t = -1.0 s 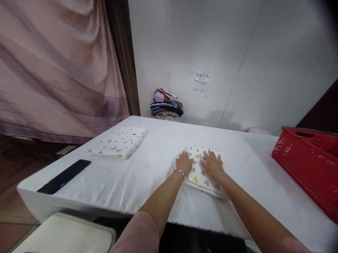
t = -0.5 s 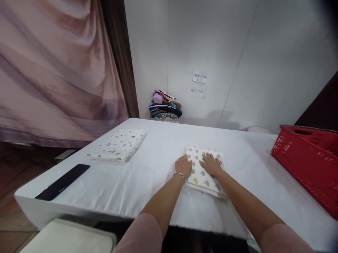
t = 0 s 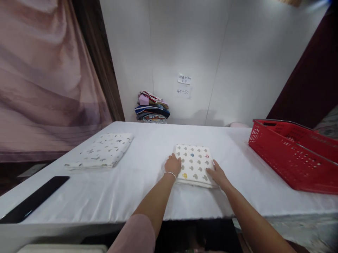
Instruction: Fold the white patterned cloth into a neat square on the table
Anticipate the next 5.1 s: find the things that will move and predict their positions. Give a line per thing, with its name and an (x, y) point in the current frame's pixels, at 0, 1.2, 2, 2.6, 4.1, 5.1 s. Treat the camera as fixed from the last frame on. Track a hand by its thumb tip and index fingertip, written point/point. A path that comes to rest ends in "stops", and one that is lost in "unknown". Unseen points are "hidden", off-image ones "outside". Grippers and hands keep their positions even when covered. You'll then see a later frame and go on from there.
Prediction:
left hand: (179, 158)/(175, 157) (174, 155)/(172, 153) (172, 154)/(174, 154) (180, 155)/(180, 150) (193, 166)/(189, 158) (197, 179)/(194, 169)
right hand: (207, 168)/(214, 160) (186, 176)/(185, 166) unknown

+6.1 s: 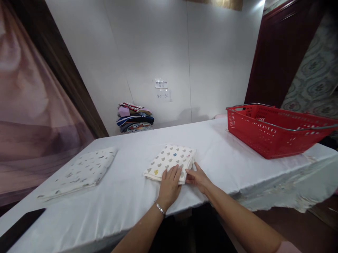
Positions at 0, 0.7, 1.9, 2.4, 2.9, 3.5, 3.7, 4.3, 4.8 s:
left hand: (178, 184)/(182, 168) (170, 178)/(175, 167) (154, 163)/(152, 162) (152, 162)/(149, 162) (149, 172)/(151, 172) (151, 171)/(154, 172) (151, 172)/(154, 172) (150, 171)/(154, 173) (153, 163)/(154, 169)
right hand: (185, 169)/(193, 161) (195, 151)/(192, 155) (178, 163)/(177, 157) (168, 173)/(167, 169) (156, 178)/(159, 176) (158, 176)/(157, 178) (157, 178)/(158, 178) (158, 176)/(158, 180) (156, 181)/(157, 179)

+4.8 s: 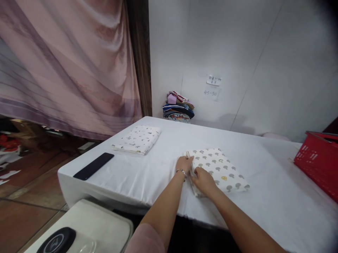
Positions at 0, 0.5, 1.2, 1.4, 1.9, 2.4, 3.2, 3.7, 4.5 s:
left hand: (193, 157)/(192, 163) (189, 157)/(189, 161) (198, 157)/(194, 149) (202, 161)/(197, 154) (199, 159)/(195, 154) (199, 159)/(196, 154) (201, 186)/(197, 190) (201, 189)/(199, 192) (197, 189)/(194, 190)
right hand: (194, 176)/(195, 175) (193, 180)/(192, 179) (188, 191)/(185, 180) (189, 201)/(185, 190) (215, 171)/(214, 163) (222, 167)/(222, 160) (238, 174)/(237, 170) stops

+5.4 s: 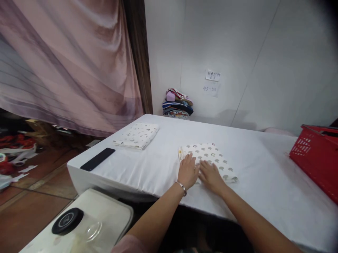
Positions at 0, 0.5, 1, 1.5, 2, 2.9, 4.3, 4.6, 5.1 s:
white cloth with gray mouse-head pattern: (206, 162) (203, 163) (200, 163) (199, 162) (203, 163) (217, 162) (222, 166) stops
left hand: (197, 166)/(196, 159) (198, 162)/(194, 156) (193, 160)/(191, 153) (193, 159)/(191, 153) (186, 149)/(185, 145) (203, 163)/(204, 157) (221, 190)/(220, 176) (221, 194)/(223, 183) (199, 157)/(200, 156)
right hand: (200, 173)/(198, 164) (201, 161)/(200, 155) (197, 153)/(198, 147) (204, 157)/(205, 151) (227, 170)/(230, 165) (206, 169)/(206, 161) (223, 159)/(222, 152) (214, 165)/(214, 159) (221, 156)/(222, 151)

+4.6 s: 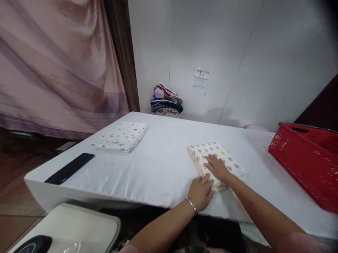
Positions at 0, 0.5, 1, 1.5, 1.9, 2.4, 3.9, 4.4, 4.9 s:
left hand: (215, 194)/(215, 183) (191, 158)/(192, 156) (190, 150)/(191, 143) (191, 151)/(191, 144) (189, 150)/(191, 146) (188, 149)/(187, 143) (200, 156)/(200, 151) (200, 168)/(195, 160) (203, 171)/(195, 163)
right hand: (206, 164)/(205, 158) (212, 155)/(212, 150) (211, 155)/(212, 149) unknown

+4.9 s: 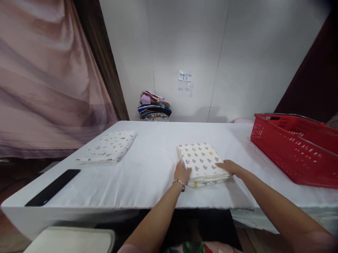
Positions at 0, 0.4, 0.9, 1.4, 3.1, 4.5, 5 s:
white cloth with gray mouse-head pattern: (202, 162) (204, 163) (201, 163) (197, 160) (191, 159) (188, 161) (186, 161)
left hand: (190, 168)/(184, 162) (189, 170)/(179, 163) (217, 189)/(214, 167) (206, 162)/(206, 147) (171, 154)/(167, 155) (167, 170)/(168, 170) (170, 169)/(168, 173)
right hand: (216, 163)/(221, 162) (220, 164)/(219, 162) (220, 159)/(221, 156) (222, 153)/(218, 150) (206, 158)/(208, 155) (169, 172)/(168, 175) (171, 157)/(171, 160)

